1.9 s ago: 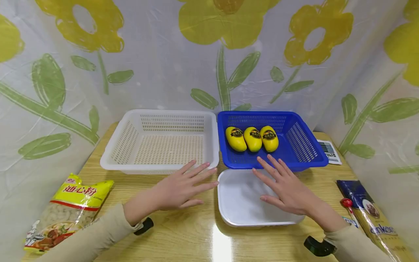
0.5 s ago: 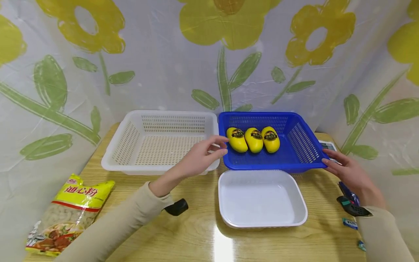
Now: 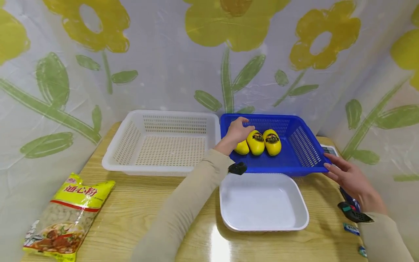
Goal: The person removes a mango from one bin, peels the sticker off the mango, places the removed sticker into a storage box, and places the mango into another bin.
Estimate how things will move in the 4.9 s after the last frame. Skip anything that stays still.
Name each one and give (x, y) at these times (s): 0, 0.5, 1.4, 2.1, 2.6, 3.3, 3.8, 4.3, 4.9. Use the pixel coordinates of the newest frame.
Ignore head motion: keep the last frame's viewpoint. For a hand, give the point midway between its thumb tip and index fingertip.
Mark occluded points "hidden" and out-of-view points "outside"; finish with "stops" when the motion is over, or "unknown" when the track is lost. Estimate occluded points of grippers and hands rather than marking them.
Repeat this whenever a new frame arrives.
yellow mango: (241, 146) (242, 144) (244, 144) (245, 142) (244, 142) (244, 140) (247, 132) (238, 137) (202, 195)
black and gold sticker: hidden hidden hidden (245, 135) (245, 135) (245, 133) (250, 126) (241, 130) (205, 194)
left hand: (245, 124) (239, 133) (238, 138) (238, 137) (240, 137) (242, 134) (247, 126) (237, 133) (200, 196)

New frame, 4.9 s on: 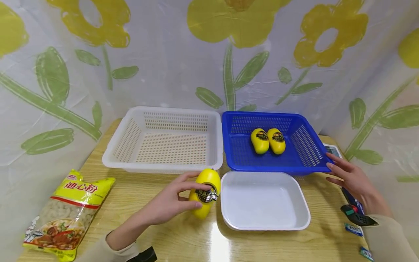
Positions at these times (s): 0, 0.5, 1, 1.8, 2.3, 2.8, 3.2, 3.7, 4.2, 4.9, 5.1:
yellow mango: (205, 194) (192, 207) (191, 205) stops
black and gold sticker: (207, 193) (194, 204) (194, 201) (192, 197) stops
left hand: (202, 195) (191, 204) (192, 201) (189, 197) stops
right hand: (320, 158) (321, 158) (321, 158) (282, 148) (204, 184) (192, 190) (189, 190) (187, 193) (188, 193) (185, 195) (184, 194)

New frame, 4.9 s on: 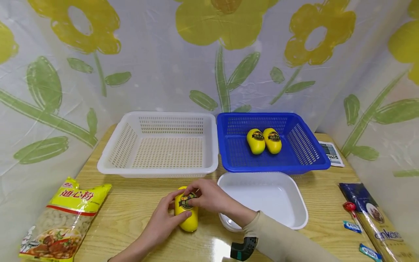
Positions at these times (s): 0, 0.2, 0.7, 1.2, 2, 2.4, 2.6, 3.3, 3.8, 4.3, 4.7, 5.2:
black and gold sticker: (187, 202) (188, 201) (202, 185) (239, 180) (246, 198) (243, 198) (238, 199) stops
right hand: (183, 198) (182, 197) (195, 182) (234, 178) (241, 196) (236, 196) (233, 197) (230, 198) (230, 198) (233, 199) (232, 192) (207, 196)

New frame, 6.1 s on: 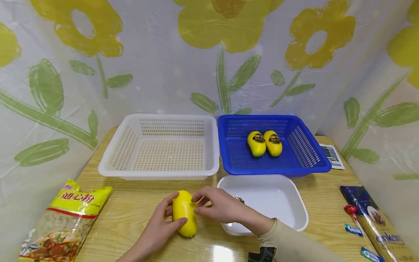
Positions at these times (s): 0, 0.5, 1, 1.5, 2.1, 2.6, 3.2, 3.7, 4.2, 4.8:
yellow mango: (185, 213) (187, 210) (185, 210) (185, 209) (184, 210) (183, 210) (204, 217) (214, 175) (186, 145) (183, 153)
left hand: (180, 203) (178, 201) (163, 195) (103, 154) (106, 157) stops
right hand: (189, 205) (183, 201) (175, 199) (175, 199) (173, 200) (170, 204) (193, 211) (206, 163) (176, 137) (176, 143)

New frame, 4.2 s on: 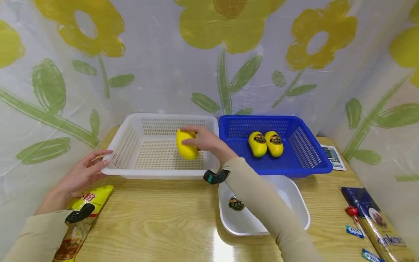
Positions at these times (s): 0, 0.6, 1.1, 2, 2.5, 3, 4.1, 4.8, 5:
yellow mango: (187, 144) (184, 152) (185, 152) (188, 149) stops
left hand: (108, 157) (108, 157) (108, 157) (108, 157) (108, 157) (109, 157) (115, 142) (169, 126) (195, 125)
right hand: (178, 137) (177, 143) (178, 144) (243, 141) (315, 156) (314, 156) (314, 157) (317, 158) (317, 158)

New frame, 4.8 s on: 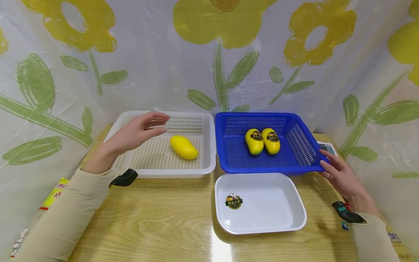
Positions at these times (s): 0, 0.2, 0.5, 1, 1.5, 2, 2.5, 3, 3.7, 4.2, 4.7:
yellow mango with sticker: (254, 141) (254, 141) (254, 141) (254, 141) (255, 142) (255, 141) (254, 142) (253, 143) (261, 129) (239, 139) (194, 181)
left hand: (164, 125) (190, 123) (226, 121) (249, 130) (250, 133) (251, 138) (252, 139) (251, 140) (258, 125) (238, 139) (188, 183)

